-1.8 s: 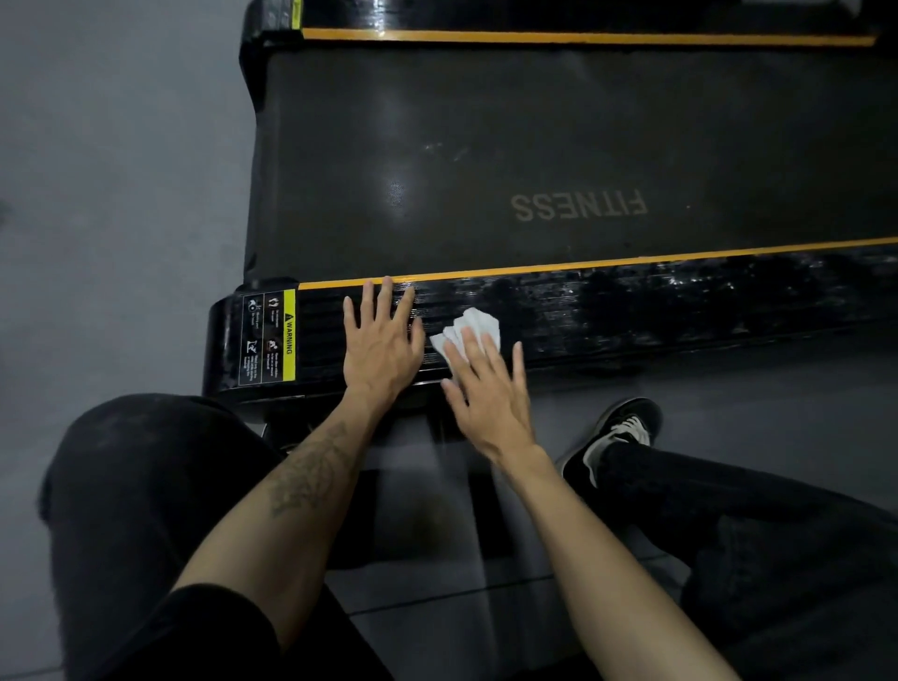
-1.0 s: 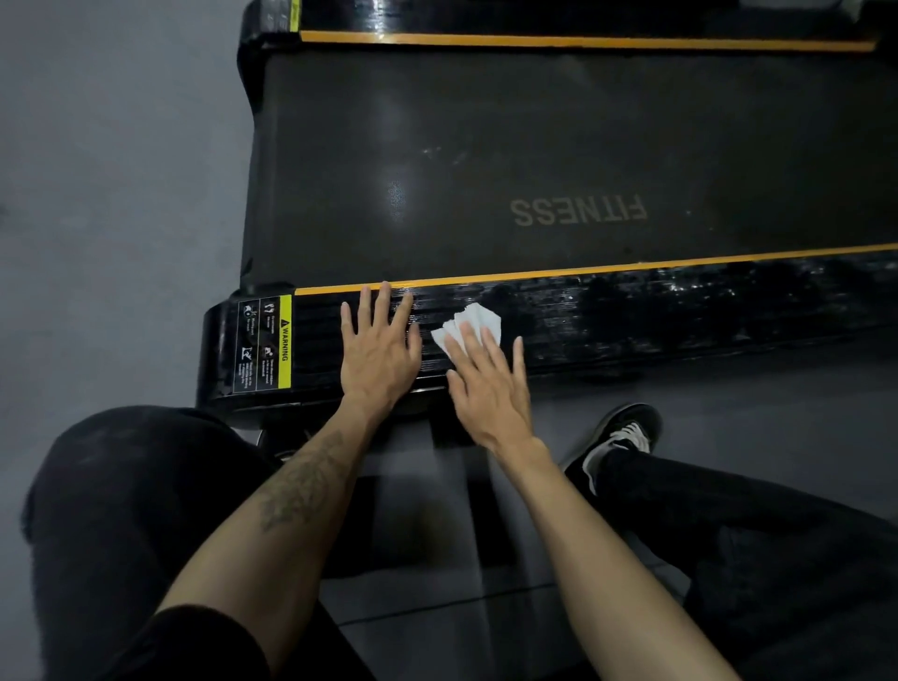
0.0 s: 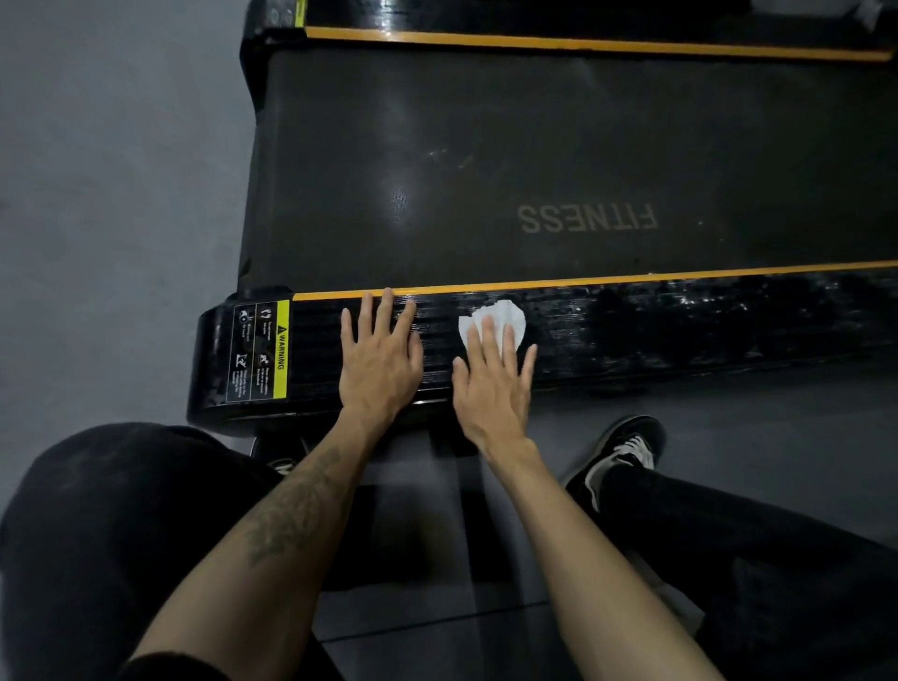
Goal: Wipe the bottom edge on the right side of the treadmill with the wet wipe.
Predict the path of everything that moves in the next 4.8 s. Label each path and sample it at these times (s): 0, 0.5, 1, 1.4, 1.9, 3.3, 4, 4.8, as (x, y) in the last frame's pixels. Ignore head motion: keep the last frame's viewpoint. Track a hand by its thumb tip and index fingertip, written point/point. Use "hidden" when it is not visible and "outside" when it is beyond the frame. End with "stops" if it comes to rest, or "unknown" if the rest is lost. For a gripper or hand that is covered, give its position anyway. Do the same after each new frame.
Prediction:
white wet wipe: (492, 326) (465, 326) (461, 318) (464, 311) (475, 314) (501, 293) (449, 294) (488, 290)
right hand: (459, 360)/(470, 328) (441, 365)/(444, 331) (451, 361)/(444, 321) (449, 353)/(445, 316) (470, 353)/(466, 311) (477, 325)/(489, 286) (447, 327)/(437, 283) (470, 319)/(470, 280)

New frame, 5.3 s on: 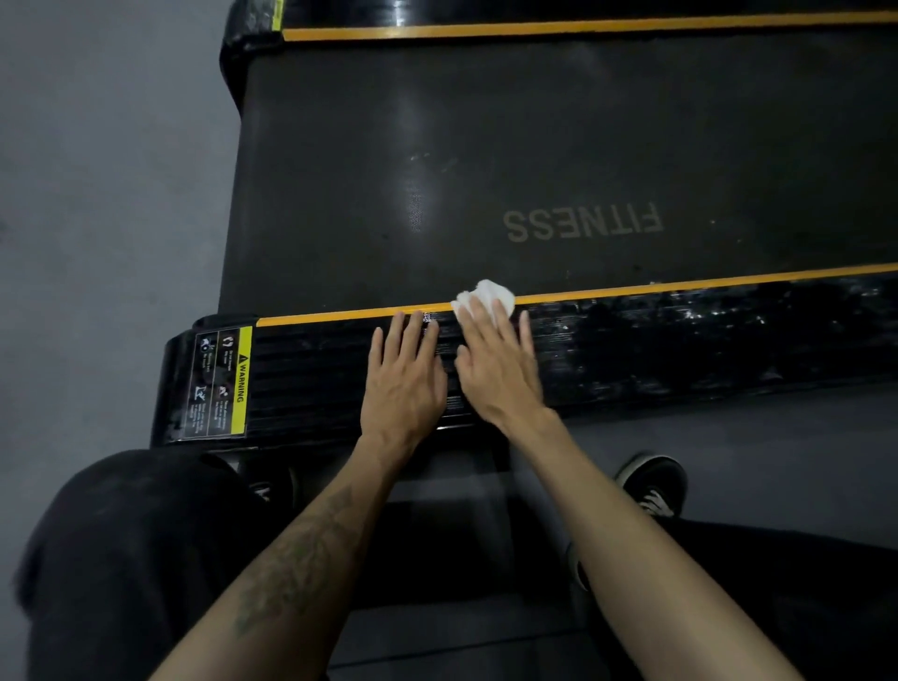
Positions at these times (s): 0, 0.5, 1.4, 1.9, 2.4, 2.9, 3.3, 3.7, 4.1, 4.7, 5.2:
white wet wipe: (484, 303) (487, 315) (513, 323) (524, 321) (501, 331) (495, 339) (490, 345) (491, 351) (492, 355) (537, 352) (503, 363)
right hand: (466, 346)/(464, 303) (486, 358)/(475, 313) (503, 365)/(504, 323) (498, 361)/(512, 320) (472, 380)/(482, 332) (484, 389)/(483, 343) (479, 397)/(478, 350) (477, 402)/(479, 358) (482, 409)/(481, 361) (504, 395)/(528, 351) (476, 420)/(492, 367)

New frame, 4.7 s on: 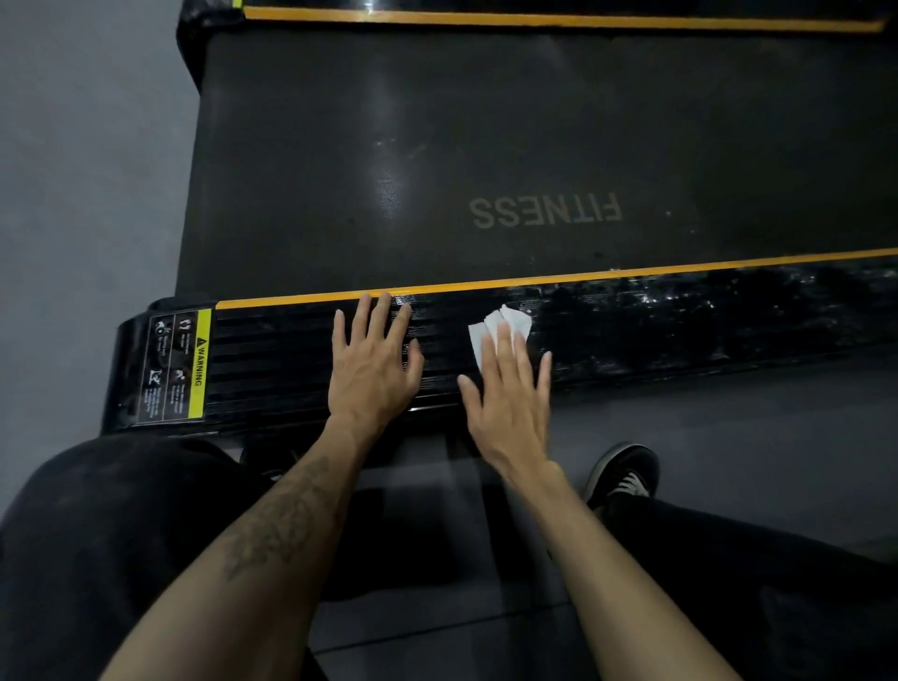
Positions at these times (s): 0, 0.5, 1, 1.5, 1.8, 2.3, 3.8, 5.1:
white wet wipe: (500, 334) (467, 345) (479, 349) (505, 346) (481, 359) (520, 358) (529, 353) (553, 332)
left hand: (412, 342)/(398, 306) (413, 342)/(399, 307) (413, 342)/(399, 306) (412, 343)/(398, 307) (413, 343)/(399, 306) (417, 343)/(408, 307) (471, 335)/(458, 300) (472, 333)/(457, 300)
right hand: (467, 376)/(492, 334) (440, 400)/(456, 349) (466, 398)/(474, 351) (479, 390)/(502, 347) (467, 408)/(477, 359) (489, 401)/(515, 358) (517, 401)/(520, 356) (532, 365)/(543, 329)

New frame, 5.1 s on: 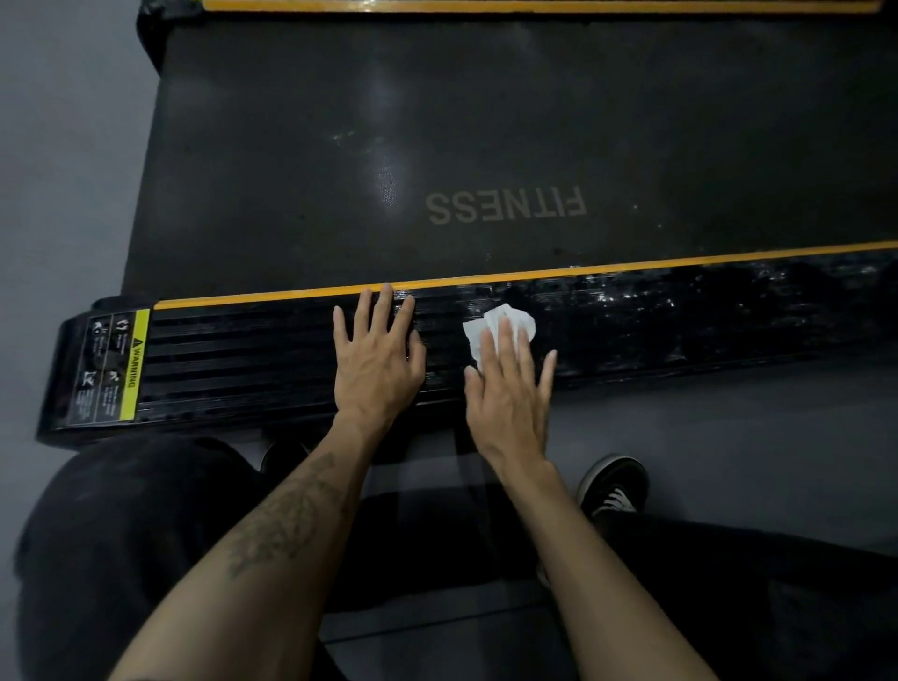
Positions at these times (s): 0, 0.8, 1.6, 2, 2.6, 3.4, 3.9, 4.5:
white wet wipe: (500, 331) (503, 319) (498, 313) (493, 307) (451, 305) (461, 299) (456, 290) (499, 282)
right hand: (475, 366)/(491, 329) (488, 353)/(495, 316) (480, 349)/(490, 314) (481, 342)/(486, 306) (434, 348)/(431, 312) (443, 344)/(443, 309) (453, 328)/(446, 293) (477, 310)/(492, 274)

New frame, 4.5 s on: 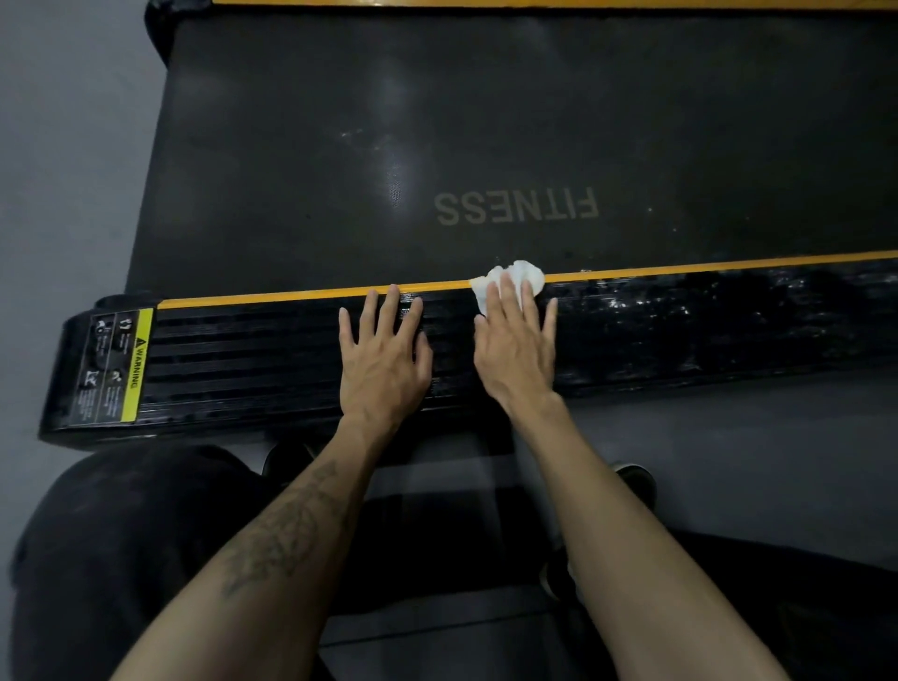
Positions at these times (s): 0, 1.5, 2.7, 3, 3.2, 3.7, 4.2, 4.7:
white wet wipe: (508, 286) (497, 298) (512, 312) (510, 315) (540, 311) (547, 314) (513, 323) (522, 329)
left hand: (421, 334)/(411, 299) (455, 337)/(447, 301) (468, 338)/(455, 298) stops
right hand: (485, 314)/(500, 277) (482, 343)/(480, 305) (511, 355)/(504, 314) (496, 371)/(494, 324) (527, 350)/(528, 312) (513, 355)/(526, 316) (492, 376)/(497, 332) (515, 378)/(518, 334)

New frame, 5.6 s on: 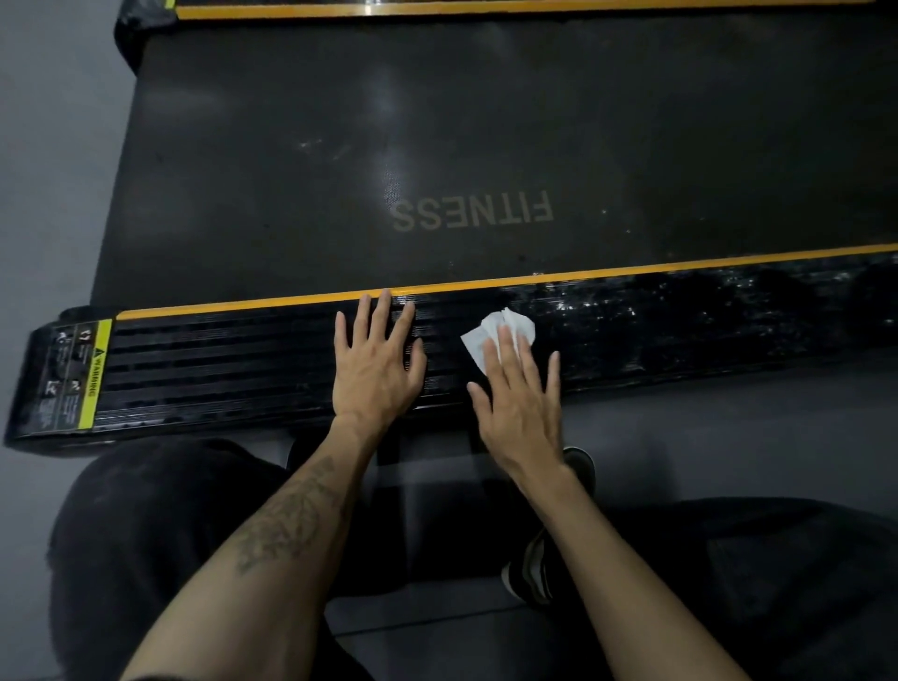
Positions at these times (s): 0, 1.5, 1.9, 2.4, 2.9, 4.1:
white wet wipe: (500, 338) (489, 367) (517, 366) (550, 361) (545, 364) (561, 365)
left hand: (417, 342)/(403, 304) (436, 338)/(421, 305) (467, 335)/(460, 301) stops
right hand: (475, 381)/(496, 338) (484, 422)/(486, 371) (508, 418)/(514, 368) (528, 407)/(546, 360) (507, 415)/(532, 367) (522, 412)/(549, 366)

